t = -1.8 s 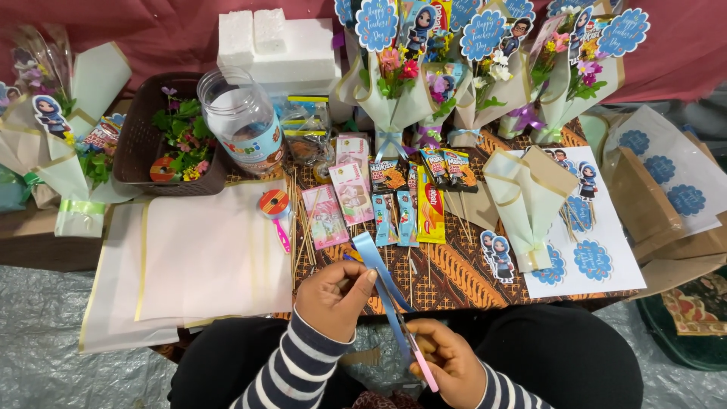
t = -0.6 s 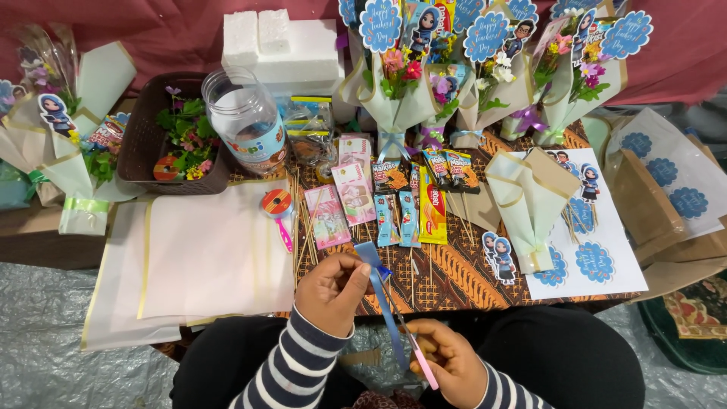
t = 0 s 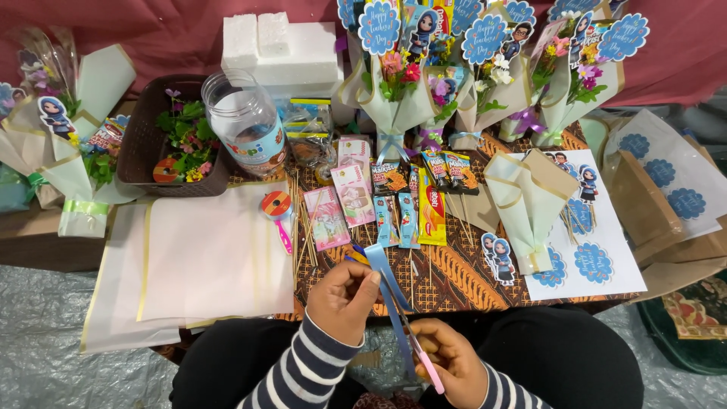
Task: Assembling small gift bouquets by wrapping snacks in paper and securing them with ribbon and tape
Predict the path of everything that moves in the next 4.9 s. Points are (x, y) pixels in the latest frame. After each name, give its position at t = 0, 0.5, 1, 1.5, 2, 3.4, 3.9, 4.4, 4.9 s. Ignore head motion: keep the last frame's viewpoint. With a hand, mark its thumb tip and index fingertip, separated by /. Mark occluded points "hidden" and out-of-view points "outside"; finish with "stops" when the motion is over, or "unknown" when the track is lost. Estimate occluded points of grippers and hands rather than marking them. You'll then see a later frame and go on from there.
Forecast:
pink-handled scissors: (413, 341) (415, 338) (413, 337) (411, 337) (410, 333) (397, 268) (424, 245) (433, 248) (468, 226)
light blue ribbon: (384, 286) (392, 290) (392, 291) (388, 292) (388, 291) (380, 239) (391, 252) (406, 303) (431, 282)
left hand: (378, 274)/(379, 287) (386, 280)/(387, 292) (386, 278)/(386, 288) (375, 269)/(371, 289) (376, 268)/(377, 281) (375, 220)/(374, 228) (387, 237)/(386, 246) (423, 297)/(415, 297) (425, 325)/(421, 325)
right hand: (415, 360)/(405, 333) (416, 360)/(408, 329) (414, 356)/(407, 327) (411, 359)/(403, 330) (409, 352)/(402, 325) (394, 283)/(390, 264) (409, 270)/(412, 239) (409, 285)/(423, 256) (435, 254)/(456, 226)

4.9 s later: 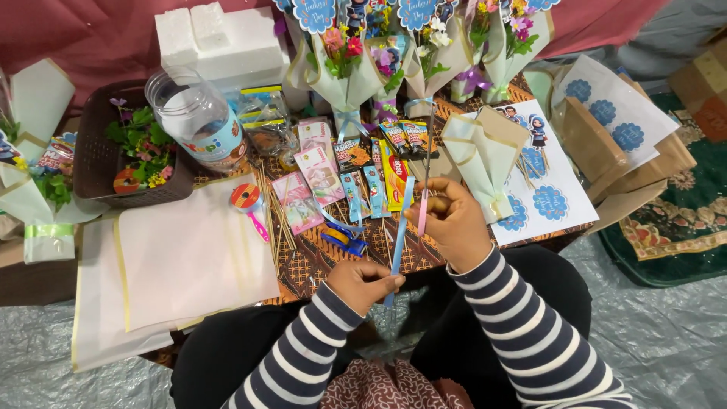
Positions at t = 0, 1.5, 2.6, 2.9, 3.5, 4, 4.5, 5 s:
pink-handled scissors: (426, 184) (409, 242) (373, 288) (373, 292) (372, 293) stops
light blue ribbon: (400, 242) (358, 217) (291, 208) (290, 210) (283, 209) (282, 210) (282, 209) (273, 209)
left hand: (401, 282)/(398, 283) (377, 249)/(375, 252) (322, 233)/(322, 235) (318, 233)/(317, 235) (313, 230)/(313, 233) (314, 231)/(313, 233) (314, 231)/(313, 234) (302, 230)/(302, 234)
right hand: (400, 215)/(415, 187) (385, 269)/(394, 246) (373, 308)/(359, 293) (374, 313)/(359, 294) (373, 316)/(358, 296) (373, 317)/(357, 297) (372, 315)/(356, 296) (373, 322)/(360, 302)

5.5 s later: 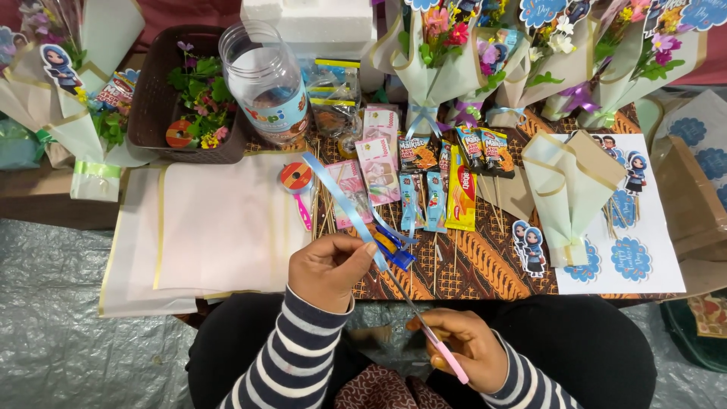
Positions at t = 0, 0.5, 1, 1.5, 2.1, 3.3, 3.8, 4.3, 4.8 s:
pink-handled scissors: (423, 323) (422, 324) (420, 323) (420, 324) (418, 325) (477, 263) stops
light blue ribbon: (345, 207) (348, 206) (347, 204) (348, 203) (344, 203) (450, 349) (464, 368) (509, 284) (515, 266)
left hand: (373, 247)/(371, 251) (376, 251)/(372, 258) (378, 252)/(372, 259) (377, 252)/(371, 259) (368, 245)/(364, 249) (450, 388)/(442, 390) (399, 376)/(380, 383) (353, 268)/(363, 272) (416, 261)/(396, 256)
right hand: (428, 356)/(410, 325) (426, 355)/(407, 326) (424, 354)/(407, 327) (425, 355)/(409, 327) (422, 357)/(409, 330) (464, 366)/(447, 299) (550, 370)/(536, 373) (646, 287)/(644, 306) (640, 280)/(646, 269)

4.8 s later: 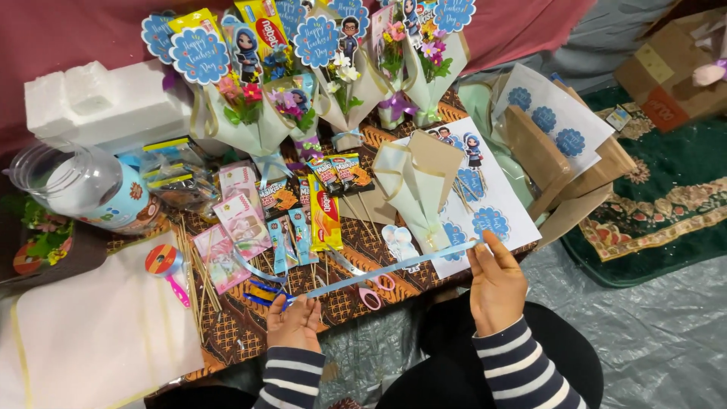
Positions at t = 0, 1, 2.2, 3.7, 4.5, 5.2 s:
light blue ribbon: (384, 270) (377, 308) (281, 363) (278, 323) (297, 368) (279, 340)
pale green paper bouquet wrapper: (416, 198) (412, 193) (339, 233) (292, 279) (305, 235) (305, 235)
left hand: (299, 297)/(283, 298) (325, 304)/(325, 304) (267, 327)/(262, 316) (262, 329)/(255, 332) (307, 355)/(304, 335) (259, 336)/(264, 338)
right hand: (480, 246)/(486, 235) (413, 248)/(437, 210) (353, 315)/(379, 262) (309, 346)/(330, 292) (297, 365)/(300, 354) (313, 352)/(317, 367)

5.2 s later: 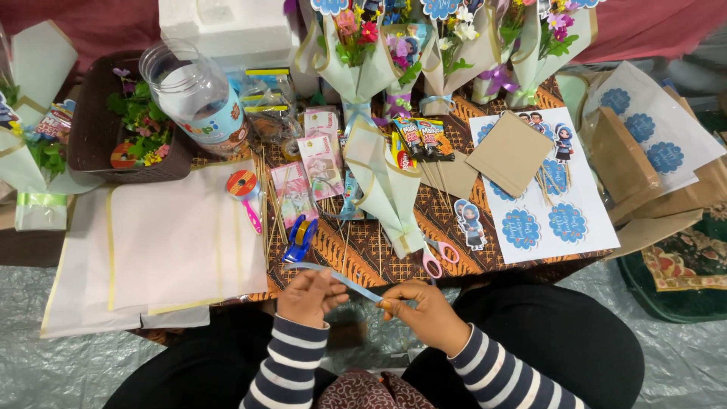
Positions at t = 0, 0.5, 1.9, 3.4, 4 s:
light blue ribbon: (348, 282) (347, 270) (343, 271) (335, 284) (349, 305)
pale green paper bouquet wrapper: (386, 190) (386, 190) (396, 181) (354, 227) (359, 228)
left hand: (329, 275)/(332, 277) (320, 263)/(321, 268) (329, 271)/(330, 274) (342, 275)/(344, 278) (365, 283)/(354, 275)
right hand: (381, 301)/(381, 315) (417, 278)/(412, 284) (406, 243)/(426, 214) (361, 293)/(382, 262) (362, 287)/(376, 271)

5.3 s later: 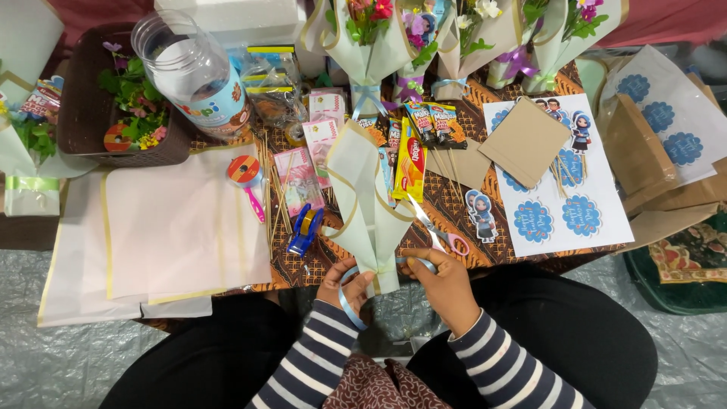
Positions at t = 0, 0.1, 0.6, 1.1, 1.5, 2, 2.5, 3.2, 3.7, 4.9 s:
light blue ribbon: (361, 270) (361, 271) (366, 280) (366, 282) (367, 274) (382, 269) (385, 265) (373, 274) (373, 264) (372, 261)
left hand: (376, 272)/(359, 258) (377, 269)/(359, 261) (372, 265)/(356, 264) (368, 262)/(359, 259) (362, 260)/(354, 262) (366, 260)/(366, 255) (370, 259)/(370, 255) (363, 267)/(363, 263) (369, 266)/(368, 259) (364, 256)/(363, 255)
right hand: (408, 259)/(403, 251) (407, 256)/(403, 250) (393, 257)/(393, 253) (382, 259)/(384, 251) (381, 258)/(379, 254) stops

